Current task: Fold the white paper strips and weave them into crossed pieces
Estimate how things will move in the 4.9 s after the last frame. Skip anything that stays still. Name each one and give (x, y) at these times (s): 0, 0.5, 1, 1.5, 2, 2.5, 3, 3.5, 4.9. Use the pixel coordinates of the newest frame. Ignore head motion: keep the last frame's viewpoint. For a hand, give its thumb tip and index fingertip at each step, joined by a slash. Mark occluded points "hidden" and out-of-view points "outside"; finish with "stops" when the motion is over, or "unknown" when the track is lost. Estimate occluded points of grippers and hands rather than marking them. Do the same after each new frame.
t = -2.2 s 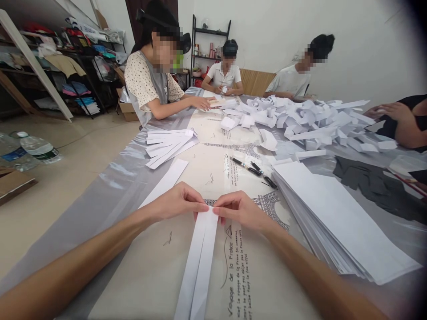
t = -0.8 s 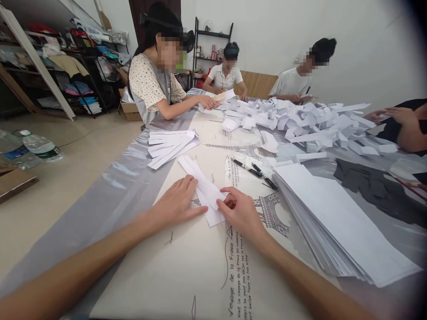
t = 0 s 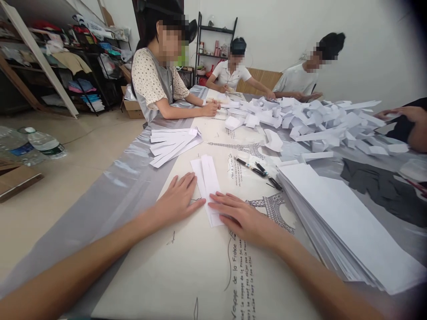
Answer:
folded white paper strip: (211, 184) (208, 187) (207, 187) (207, 186) (207, 191) (207, 191) (206, 191) (207, 191) (214, 182)
folded white paper strip: (202, 187) (198, 185) hidden hidden hidden hidden hidden hidden (210, 199)
left hand: (206, 200)/(201, 180) (204, 199)/(202, 178) (212, 204)/(201, 198) (212, 216)/(206, 212) (201, 187)/(203, 176) (199, 181)/(199, 184) (193, 164)/(189, 163) (192, 165)/(190, 163) (188, 171)/(195, 158)
right hand: (224, 216)/(208, 208) (220, 217)/(203, 203) (218, 218)/(203, 204) (219, 215)/(205, 206) (218, 215)/(205, 202) (219, 215)/(202, 202) (218, 214)/(203, 203) (219, 215)/(203, 202) (238, 201)/(227, 210)

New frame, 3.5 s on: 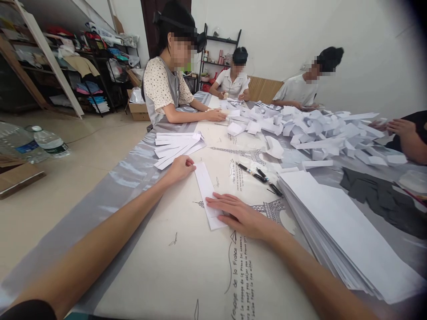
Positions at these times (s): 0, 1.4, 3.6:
folded white paper strip: (209, 194) (217, 184) (195, 204)
left hand: (194, 168)/(193, 167) (191, 174)/(198, 161) (195, 193)/(200, 182)
right hand: (221, 218)/(205, 204) (240, 204)/(230, 213) unknown

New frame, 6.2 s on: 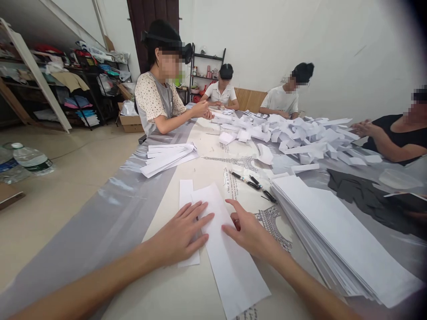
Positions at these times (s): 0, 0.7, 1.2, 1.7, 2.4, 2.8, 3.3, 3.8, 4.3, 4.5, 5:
white paper sheet folded lengthwise: (226, 246) (234, 193) (211, 212) (210, 213) (220, 223) (215, 219) (220, 229) (228, 240) (222, 243) stops
left hand: (207, 237)/(216, 217) (188, 198)/(176, 173) (201, 227)/(205, 213) (195, 219)/(194, 222) (199, 226)/(206, 221) (200, 227)/(203, 221) (195, 213)/(193, 216) (197, 201)/(198, 202) (193, 195)/(189, 208) stops
right hand: (226, 224)/(225, 202) (253, 200)/(241, 196) (237, 218)/(225, 219) (231, 226)/(228, 232) (240, 220)/(237, 213) (232, 226)/(215, 225) (228, 226)/(234, 240) (223, 224)/(217, 237) (209, 235)/(206, 238) stops

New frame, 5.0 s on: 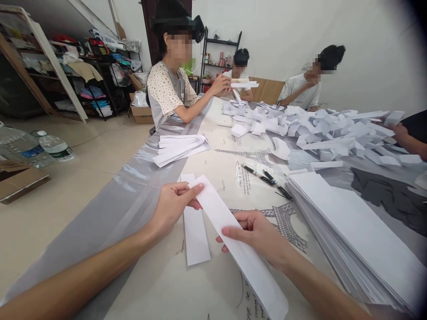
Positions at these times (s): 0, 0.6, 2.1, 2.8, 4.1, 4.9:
white paper sheet folded lengthwise: (234, 236) (220, 212) (210, 197) (230, 236) (238, 255) (239, 257)
left hand: (205, 186)/(200, 200) (190, 173)/(186, 183) (202, 184)/(200, 191) (224, 217)/(222, 224) (239, 249)/(230, 257) (240, 253)/(234, 256)
right hand: (222, 229)/(219, 231) (226, 226)/(224, 227) (227, 224)/(224, 227) (229, 218)/(234, 227) (238, 199)/(237, 204) (237, 205)/(235, 213)

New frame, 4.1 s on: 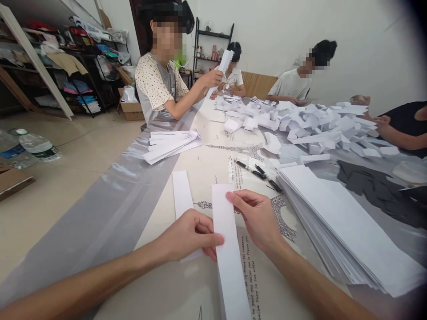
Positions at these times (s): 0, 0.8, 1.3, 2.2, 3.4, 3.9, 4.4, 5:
white paper sheet folded lengthwise: (228, 249) (229, 251) (225, 244) (209, 208) (203, 199) (224, 217) (215, 214) (217, 230)
left hand: (229, 242)/(220, 251) (229, 246)/(224, 250) (225, 235)/(219, 241) (205, 194)/(198, 202) (177, 168)/(176, 168) (206, 221)/(208, 218) (202, 212)/(207, 216) (197, 206)/(187, 209)
right hand: (228, 194)/(227, 198) (226, 200)/(225, 208) (226, 200)/(222, 210) (220, 215)/(215, 224) (238, 213)/(242, 222) (251, 212)/(244, 205) (227, 219)/(221, 217) (224, 223)/(236, 232)

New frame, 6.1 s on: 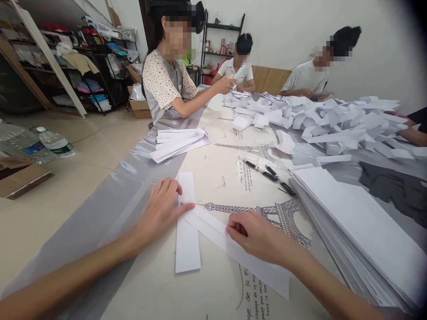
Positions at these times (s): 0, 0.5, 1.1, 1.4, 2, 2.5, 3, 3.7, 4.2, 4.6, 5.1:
folded white paper strip: (187, 227) (187, 227) (187, 227) (187, 227) (187, 227) (188, 221) (190, 204) (191, 201) stops
white paper sheet folded lengthwise: (225, 237) (227, 239) (226, 238) (226, 238) (227, 239) (227, 238) (227, 221) (221, 207) stops
left hand: (192, 201)/(181, 200) (199, 227)/(199, 209) (198, 227)/(200, 206) (199, 227)/(196, 208) (205, 240)/(209, 214) (210, 252)/(219, 222) (216, 218)/(218, 201) (234, 229)/(228, 187) (237, 236)/(226, 188) (241, 254)/(227, 200) (240, 245)/(226, 199)
right hand: (232, 230)/(245, 238) (232, 229)/(246, 237) (232, 227)/(246, 236) (233, 229)/(245, 240) (236, 228)/(247, 240) (236, 228)/(243, 238) (237, 232)/(223, 222) (238, 217)/(222, 208) (232, 227)/(222, 210) stops

